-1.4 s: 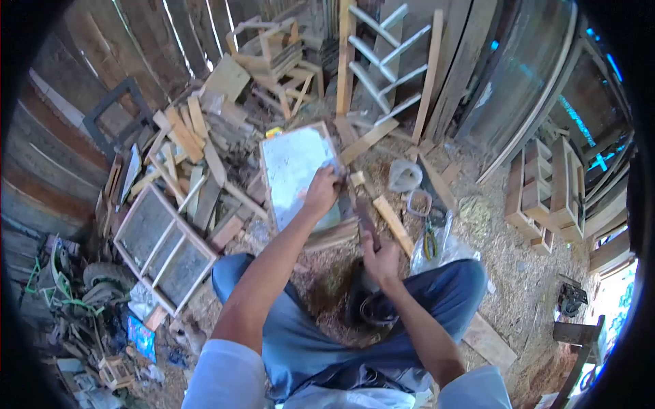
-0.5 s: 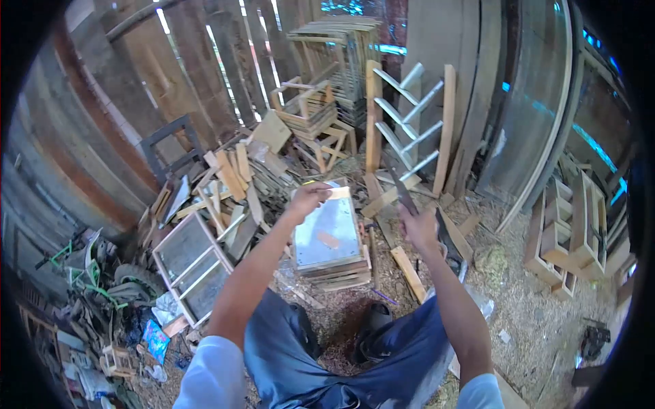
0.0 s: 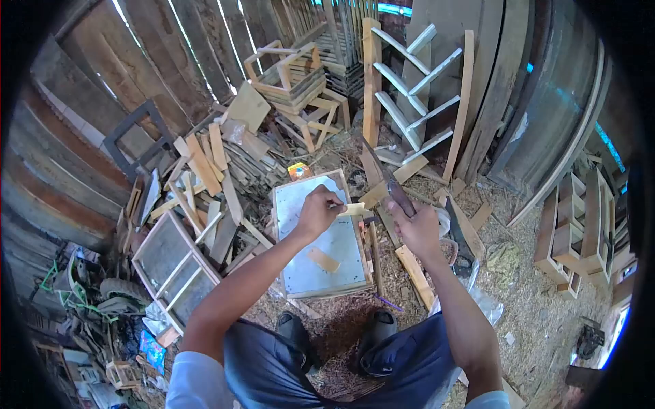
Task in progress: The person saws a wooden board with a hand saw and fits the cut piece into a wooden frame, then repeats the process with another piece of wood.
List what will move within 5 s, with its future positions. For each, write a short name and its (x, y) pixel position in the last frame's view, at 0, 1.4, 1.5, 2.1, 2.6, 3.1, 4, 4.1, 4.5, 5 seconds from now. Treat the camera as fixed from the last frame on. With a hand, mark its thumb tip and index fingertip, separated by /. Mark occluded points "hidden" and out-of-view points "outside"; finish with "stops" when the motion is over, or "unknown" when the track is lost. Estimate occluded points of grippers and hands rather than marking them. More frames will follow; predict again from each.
hand saw: (387, 178) (408, 199) (411, 197) (408, 204) (384, 204) (378, 198) (401, 204) (401, 206) (393, 226) (387, 206)
small pale wood piece: (351, 210) (359, 213) (357, 215) (357, 209) (356, 210) (342, 203) (357, 215) (357, 214) (349, 227) (357, 225)
left hand: (343, 207)/(339, 203) (351, 212)/(349, 202) (352, 218)/(352, 209) (350, 217)/(348, 208) (351, 216)/(352, 205) (341, 204)/(340, 200) (360, 215)/(357, 203) (359, 215)/(355, 197) (349, 223)/(347, 208) (354, 223)/(348, 209)
right hand: (392, 205)/(397, 218) (405, 216)/(415, 225) (408, 216)/(416, 222) (406, 221)/(417, 229) (393, 230)/(409, 241) (389, 224)/(404, 236) (401, 223)/(413, 233) (401, 226)/(411, 235) (393, 240)/(404, 244) (379, 237)/(387, 231)

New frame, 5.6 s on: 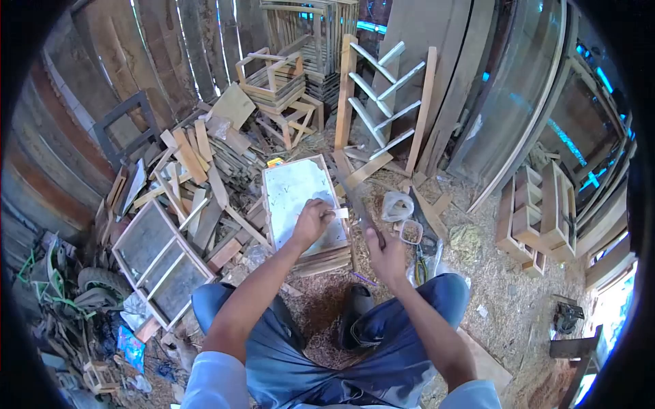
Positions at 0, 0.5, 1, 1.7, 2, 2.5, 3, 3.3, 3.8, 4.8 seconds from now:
hand saw: (358, 207) (352, 237) (355, 235) (356, 239) (356, 237) (359, 241) (352, 220) (359, 244) (352, 224) (363, 187)
small pale wood piece: (339, 214) (343, 213) (346, 205) stops
left hand: (332, 216)/(333, 211) (332, 219)/(331, 215) (336, 211)/(336, 206) (332, 207)/(336, 207) (332, 207)/(336, 206) (331, 205)/(336, 205) (330, 206)/(335, 204) (330, 207)/(334, 206) (329, 205)/(334, 203) (341, 206)/(341, 200)
right hand: (370, 227)/(372, 239) (358, 257)/(360, 271) (364, 256)/(365, 272) (363, 261)/(364, 274) (362, 262)/(363, 275) (366, 264)/(367, 281) (357, 239)/(360, 255) (368, 270)/(368, 284) (356, 242)/(359, 258) (355, 206)/(361, 207)

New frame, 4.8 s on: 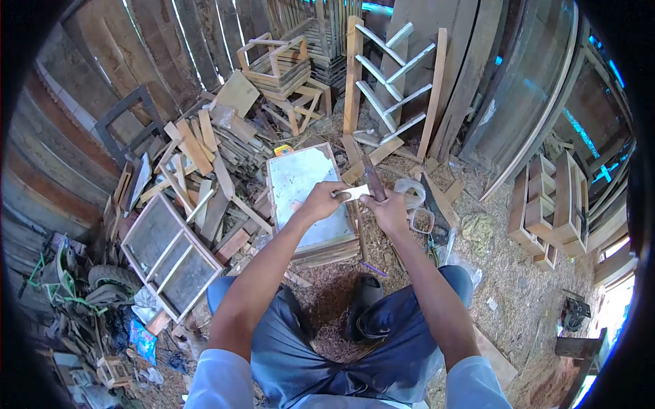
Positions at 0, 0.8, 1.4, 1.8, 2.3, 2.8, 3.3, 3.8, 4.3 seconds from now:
hand saw: (372, 177) (362, 169) (338, 169) (307, 181) (319, 179) stops
small pale wood piece: (355, 192) (354, 196) (332, 194) (265, 211) (171, 259) (213, 260) (210, 259) (210, 262) (215, 262)
left hand: (349, 197)/(349, 191) (346, 197)/(344, 196) (330, 202)/(333, 197) (260, 213)/(259, 208) (163, 260)/(162, 255) (204, 264)/(202, 263) (207, 258)/(208, 258) stops
right hand: (363, 198)/(370, 198) (358, 199)/(368, 197) (335, 198)/(342, 198) (331, 223)/(337, 204) (177, 254)/(178, 255) (213, 260)/(216, 260) (209, 261)/(212, 260) (211, 264)/(212, 262) (216, 263)/(217, 258)

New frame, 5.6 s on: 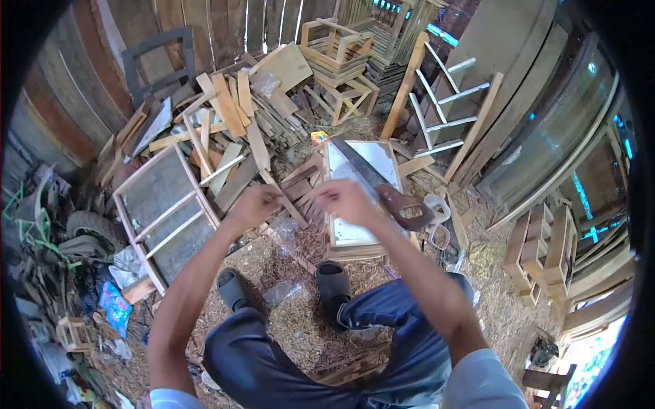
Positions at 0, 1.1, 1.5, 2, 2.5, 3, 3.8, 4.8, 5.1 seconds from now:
small pale wood piece: hidden (281, 186) (140, 244) (157, 279) (152, 281) (153, 281) (158, 280) hidden hidden
left hand: (279, 203)/(281, 195) (279, 191)/(269, 184) (138, 248)/(142, 244) (158, 282)/(156, 283) (151, 283)/(150, 283) (153, 284)/(151, 284) (153, 282)/(152, 283) (155, 278)/(156, 281) (155, 278)/(157, 280)
right hand: (322, 198)/(315, 197) (290, 191)/(292, 189) (147, 249)/(146, 246) (173, 274)/(171, 271) (157, 282)/(158, 276) (158, 280)/(158, 274) (156, 274)/(160, 271) (228, 211)/(228, 205) (220, 229)/(222, 220)

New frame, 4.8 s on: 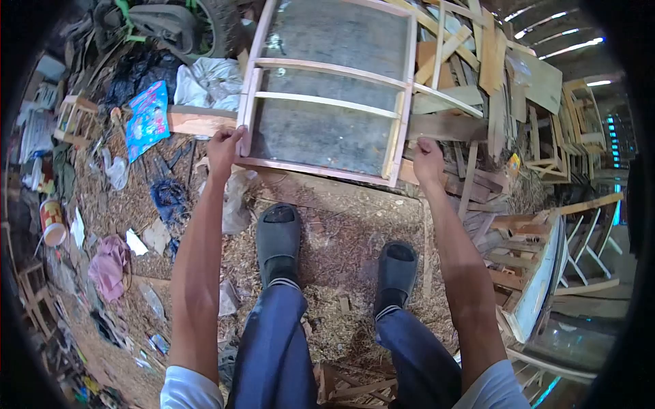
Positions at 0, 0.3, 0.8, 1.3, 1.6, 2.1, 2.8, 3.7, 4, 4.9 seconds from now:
left hand: (241, 130)/(238, 132) (242, 129)/(240, 132) (249, 139)/(249, 126) (248, 134)/(250, 128) (251, 117)/(252, 102) (238, 128)/(249, 115) (257, 125)/(250, 117) (261, 117)/(244, 108) (263, 122)/(251, 120) (262, 148)/(248, 147)
right hand: (416, 144)/(419, 137) (395, 156)/(399, 146) (410, 149)/(414, 136) (419, 132)/(416, 108) (408, 124)/(404, 104) (415, 114)/(412, 105) (409, 118)/(406, 106) (399, 128)/(414, 117) (401, 134)/(413, 123) (400, 163)/(414, 149)

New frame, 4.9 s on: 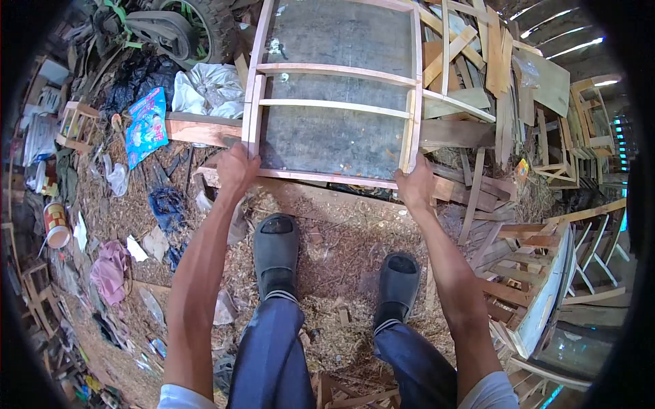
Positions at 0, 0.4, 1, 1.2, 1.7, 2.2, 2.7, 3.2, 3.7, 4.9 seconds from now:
left hand: (258, 157)/(244, 155) (275, 160)/(258, 154) (267, 171)/(266, 161) (270, 162)/(262, 157) (274, 155)/(257, 146) (277, 154)/(258, 149) (275, 154)/(256, 150) (271, 151)/(254, 151) (274, 168)/(257, 150) (272, 159)/(252, 148)
right hand: (402, 171)/(417, 156) (417, 159)/(430, 142) (421, 159)/(425, 150) (420, 160)/(426, 150) (418, 154)/(433, 149) (417, 156)/(433, 152) (403, 118)/(407, 98) (333, 104)/(320, 96) (334, 102)/(321, 95) (340, 115)/(319, 97)

